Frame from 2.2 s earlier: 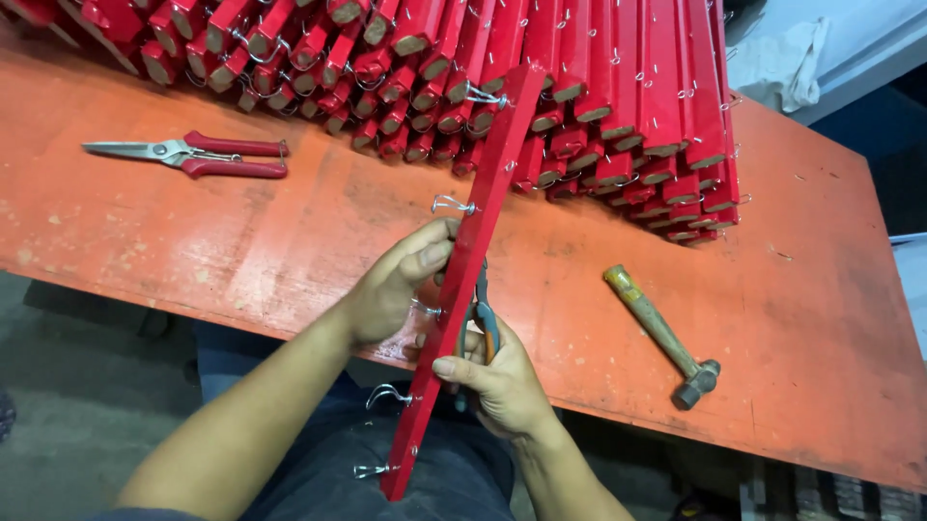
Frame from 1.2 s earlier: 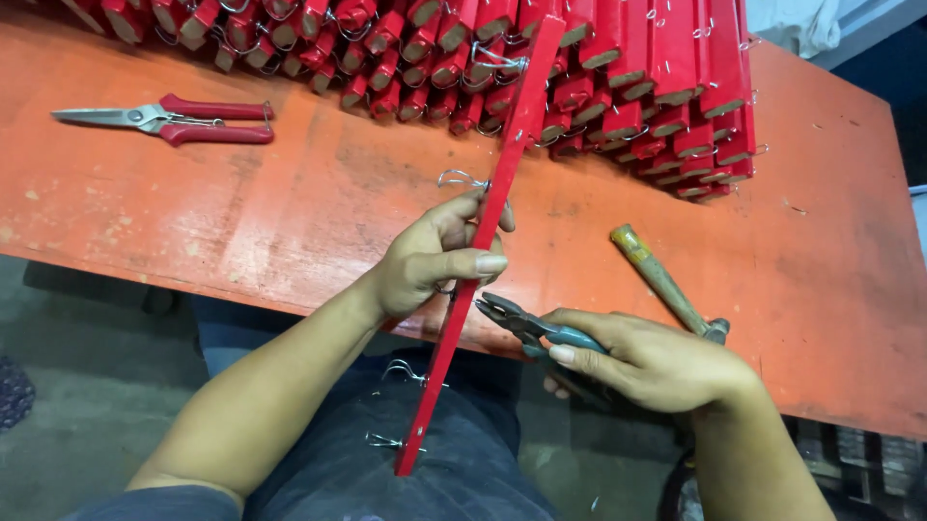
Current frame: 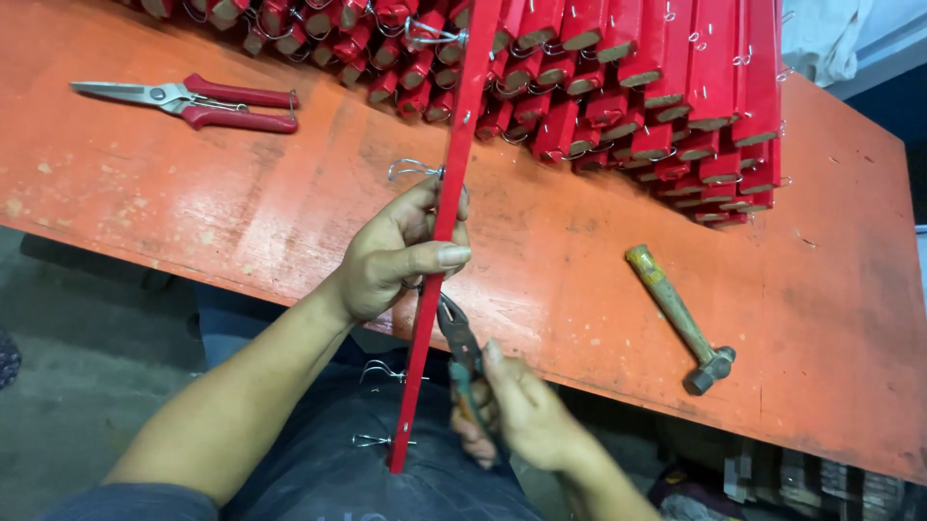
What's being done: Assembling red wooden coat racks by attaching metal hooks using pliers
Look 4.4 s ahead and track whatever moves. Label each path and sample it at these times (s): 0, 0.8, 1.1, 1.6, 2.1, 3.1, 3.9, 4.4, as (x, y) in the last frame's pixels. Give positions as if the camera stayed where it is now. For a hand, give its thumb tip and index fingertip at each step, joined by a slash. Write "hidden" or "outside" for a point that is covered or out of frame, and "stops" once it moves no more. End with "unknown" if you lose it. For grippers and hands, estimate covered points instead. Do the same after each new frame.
red wooden coat rack with metal hooks: (440, 243) (496, 236) (517, 222) (679, 197) (619, 194) (607, 172) (654, 162) (651, 146)
pliers with teal handles: (465, 355) (563, 291) (587, 281) (833, 191) (725, 182) (717, 154) (711, 158) (707, 158)
left hand: (459, 254)/(462, 218) (489, 103)/(508, 155) (513, 105)/(527, 141) (561, 186)/(555, 195) (562, 221)/(552, 193) (703, 98)/outside (741, 204)/(825, 64) (724, 184)/(788, 89)
right hand: (490, 346)/(468, 416) (495, 308)/(531, 253) (506, 304)/(551, 242) (734, 248)/(727, 179) (659, 187)/(645, 160) (599, 187)/(631, 155) (586, 201)/(625, 158) (580, 202)/(624, 162)

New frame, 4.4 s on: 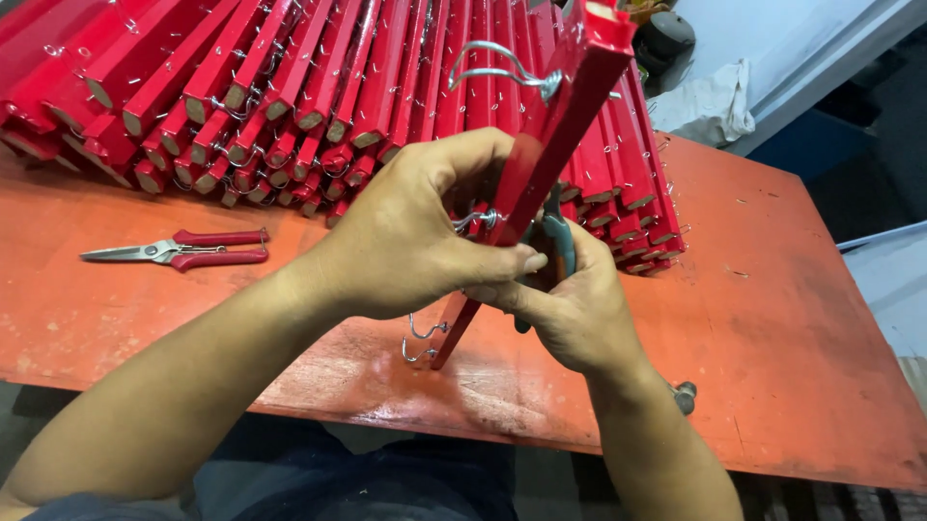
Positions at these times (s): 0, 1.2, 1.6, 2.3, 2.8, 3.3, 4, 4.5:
red wooden coat rack with metal hooks: (501, 240) (454, 232) (466, 246) (509, 254) (501, 258) (488, 261) (481, 272) (479, 266)
pliers with teal handles: (556, 239) (550, 248) (510, 259) (554, 259) (548, 261) (522, 263) (699, 188) (683, 144)
left hand: (540, 260)/(548, 200) (498, 248)/(492, 184) (513, 246)/(512, 174) (538, 131)/(552, 95) (552, 22)/(576, 32) (580, 145)/(601, 42) (567, 172)/(561, 81) (577, 155)/(576, 65)
right hand: (473, 285)/(503, 250) (570, 261)/(587, 304) (527, 275)/(502, 332) (487, 285)/(509, 278) (477, 294)/(491, 271) (455, 309)/(466, 268) (716, 242)/(665, 171) (689, 174)/(712, 228)

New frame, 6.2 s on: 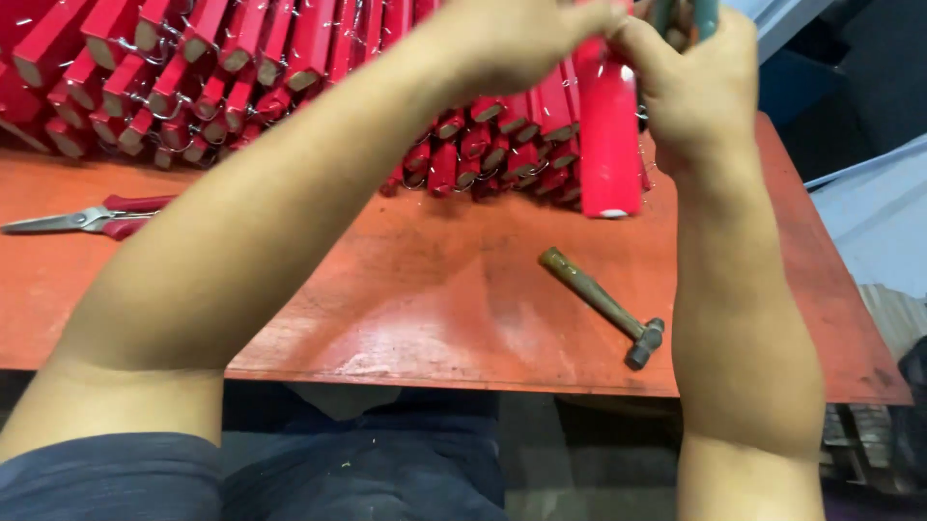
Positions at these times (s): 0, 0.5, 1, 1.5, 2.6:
red wooden coat rack with metal hooks: (605, 72) (558, 50) (532, 44) (549, 53) (546, 54)
pliers with teal handles: (687, 17) (607, 16) (553, 2) (598, 16) (612, 71)
left hand: (613, 10)/(574, 35) (572, 86)/(573, 61) (539, 61)/(540, 42) (529, 57)/(515, 17) (520, 68)/(532, 8)
right hand: (618, 23)/(635, 41) (562, 23)/outside (521, 23)/(555, 37) (577, 16)/(594, 42) (595, 74)/(599, 96)

